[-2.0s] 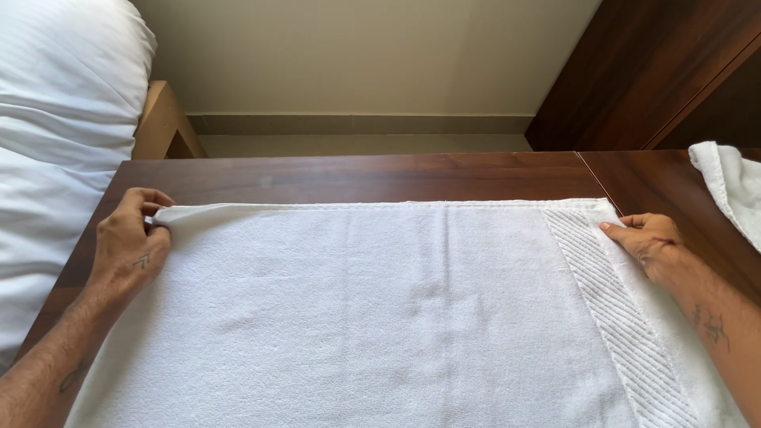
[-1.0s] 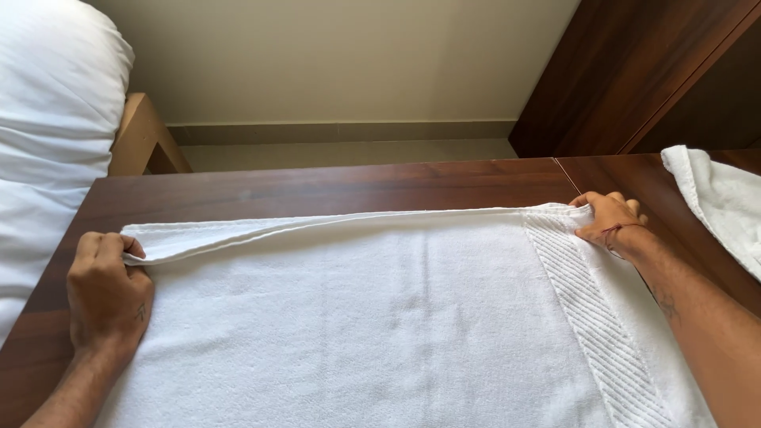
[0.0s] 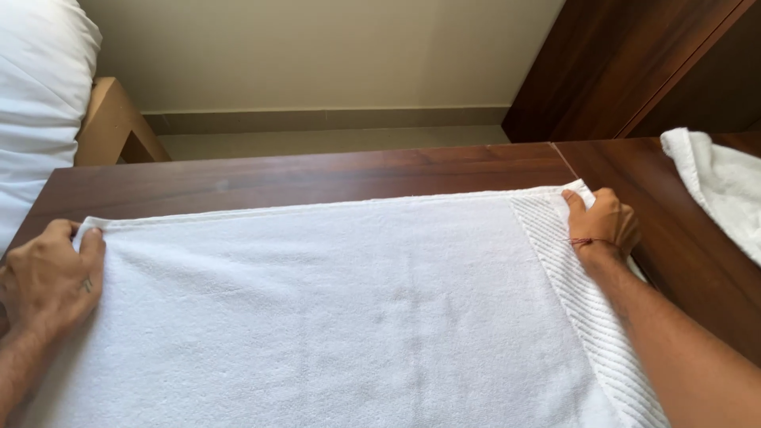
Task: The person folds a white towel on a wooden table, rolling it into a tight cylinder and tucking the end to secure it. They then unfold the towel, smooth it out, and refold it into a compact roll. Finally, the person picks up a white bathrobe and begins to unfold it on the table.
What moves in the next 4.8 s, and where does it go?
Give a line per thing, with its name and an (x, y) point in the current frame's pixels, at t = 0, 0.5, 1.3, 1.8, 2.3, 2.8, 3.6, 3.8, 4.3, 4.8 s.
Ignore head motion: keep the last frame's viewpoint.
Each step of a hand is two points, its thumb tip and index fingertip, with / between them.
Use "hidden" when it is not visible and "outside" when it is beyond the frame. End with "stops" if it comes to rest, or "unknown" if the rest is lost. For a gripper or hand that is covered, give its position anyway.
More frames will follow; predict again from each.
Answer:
white towel with ribbed band: (351, 319) (356, 329) (356, 405) (341, 416) outside stops
left hand: (91, 233)/(74, 242) (114, 247)/(61, 258) (46, 399)/outside outside outside/(125, 422) outside outside outside outside (282, 379)/(234, 307)
right hand: (562, 193)/(588, 209) (589, 222)/(631, 211) (691, 318)/(700, 346) (696, 361)/(707, 372) (508, 412)/(536, 345) (559, 422)/(583, 348) outside/(502, 378) outside/(622, 362) (572, 379)/(616, 328) (337, 407)/(366, 333)

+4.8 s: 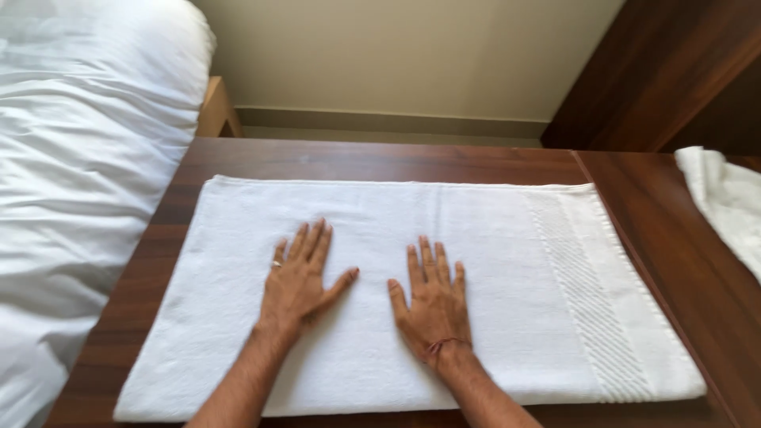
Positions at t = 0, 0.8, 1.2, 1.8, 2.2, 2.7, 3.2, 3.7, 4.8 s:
white towel with ribbed band: (404, 291) (420, 286) (421, 287) (421, 277) (420, 280) (412, 287) (406, 290) (413, 293) (414, 301)
left hand: (354, 268)/(326, 222) (216, 190)/(201, 199) (204, 194)/(191, 201) (207, 189)/(201, 187) (218, 191)/(215, 188) (208, 189)/(208, 195) (213, 205)/(192, 203) (212, 236)/(187, 242) (188, 307)/(158, 337)

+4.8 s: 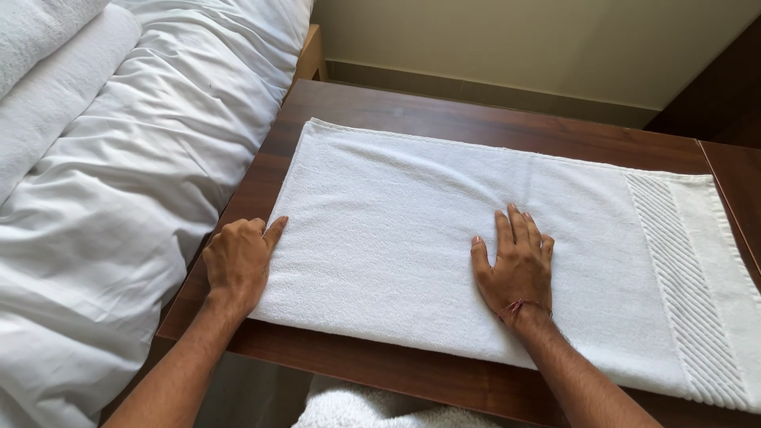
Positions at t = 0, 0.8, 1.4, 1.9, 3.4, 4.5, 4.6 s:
white towel with ribbed band: (499, 256) (502, 262) (484, 254) stops
left hand: (288, 225)/(261, 247) (279, 250)/(253, 271) (382, 227)/(381, 212) (410, 211)/(384, 168) (379, 175)/(356, 144) (354, 262)/(319, 223) (352, 263)/(319, 226)
right hand: (480, 243)/(501, 216) (624, 315)/(663, 286) (472, 254)/(493, 220) (501, 218)/(518, 184) (647, 213)/(679, 197) (626, 334)/(669, 300) (650, 334)/(692, 310)

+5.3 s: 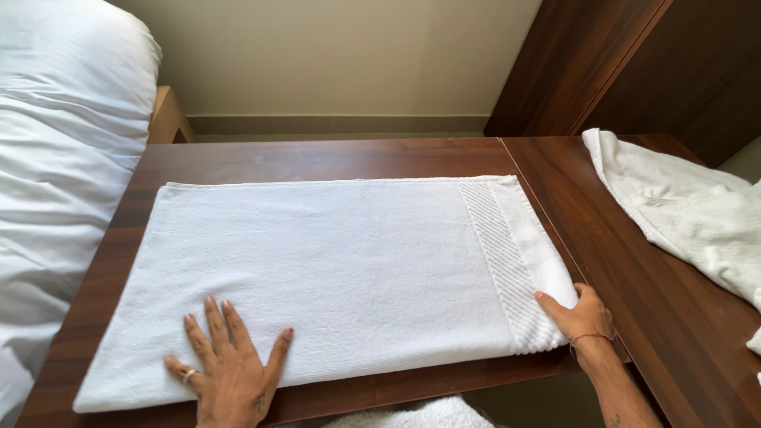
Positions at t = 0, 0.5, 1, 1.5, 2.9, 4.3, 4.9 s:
white towel with ribbed band: (339, 276) (328, 236) (332, 244) (311, 248) (333, 257) (341, 265) (342, 262)
left hand: (287, 334)/(226, 315) (244, 247)/(206, 218) (460, 394)/(436, 321) (376, 374)/(380, 356) (239, 314)/(238, 318) (242, 319)/(210, 326) (260, 396)/(288, 317)
right hand: (537, 296)/(580, 287) (498, 301)/(504, 310) (466, 290)/(470, 306) (498, 293)/(509, 255) (454, 313)/(485, 340) (360, 388)/(370, 313) (428, 364)/(383, 307)

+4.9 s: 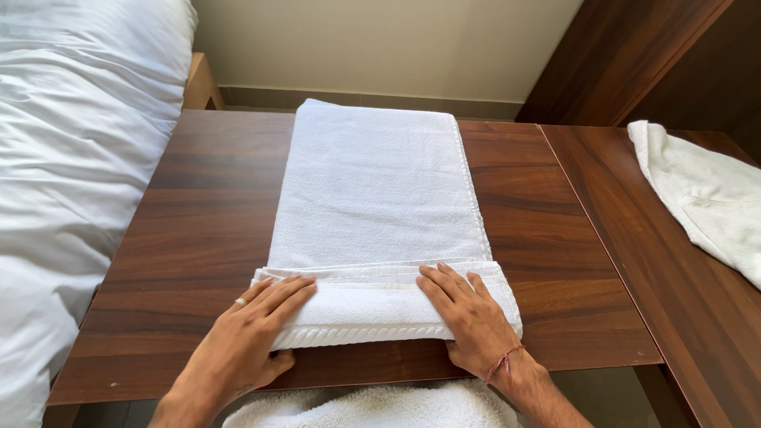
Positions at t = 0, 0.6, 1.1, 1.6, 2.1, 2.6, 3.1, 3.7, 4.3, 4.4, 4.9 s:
left hand: (291, 359)/(320, 284) (269, 334)/(285, 281) (269, 284)/(266, 284) (267, 270)/(261, 292) (272, 270)/(263, 299) (294, 280)/(276, 271) (330, 336)/(332, 263) (289, 345)/(299, 268) (288, 350)/(291, 285) (286, 351)/(294, 284) (288, 313)/(283, 287)
right hand: (455, 340)/(414, 281) (497, 318)/(455, 266) (498, 292)/(496, 281) (495, 248)/(486, 273) (497, 255)/(496, 286) (447, 277)/(453, 259) (394, 326)/(396, 266) (461, 312)/(434, 251) (468, 328)/(450, 264) (476, 334)/(453, 262) (486, 299)/(506, 246)

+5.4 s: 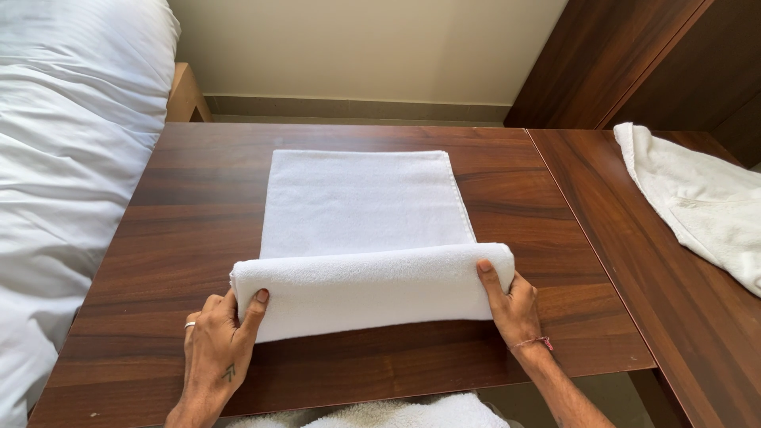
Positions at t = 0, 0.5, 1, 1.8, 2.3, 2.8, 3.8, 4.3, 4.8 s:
white towel with ribbed band: (369, 252) (369, 260) (373, 267) (372, 273) (383, 278) (374, 269) (372, 260) (376, 266) (379, 265)
left hand: (264, 297)/(255, 315) (267, 294)/(230, 277) (272, 302)/(273, 263) (269, 295)/(252, 296) (274, 299)/(252, 285) (267, 315)/(248, 306) (282, 303)/(255, 288) (281, 310)/(249, 309) (279, 301)/(262, 302)
right hand: (484, 272)/(484, 286) (478, 265)/(489, 292) (479, 267)/(488, 297) (499, 277)/(492, 301) (513, 284)/(509, 318) (500, 255)/(502, 271) (502, 280)/(499, 276) (495, 296)/(504, 294) (486, 292)/(506, 289)

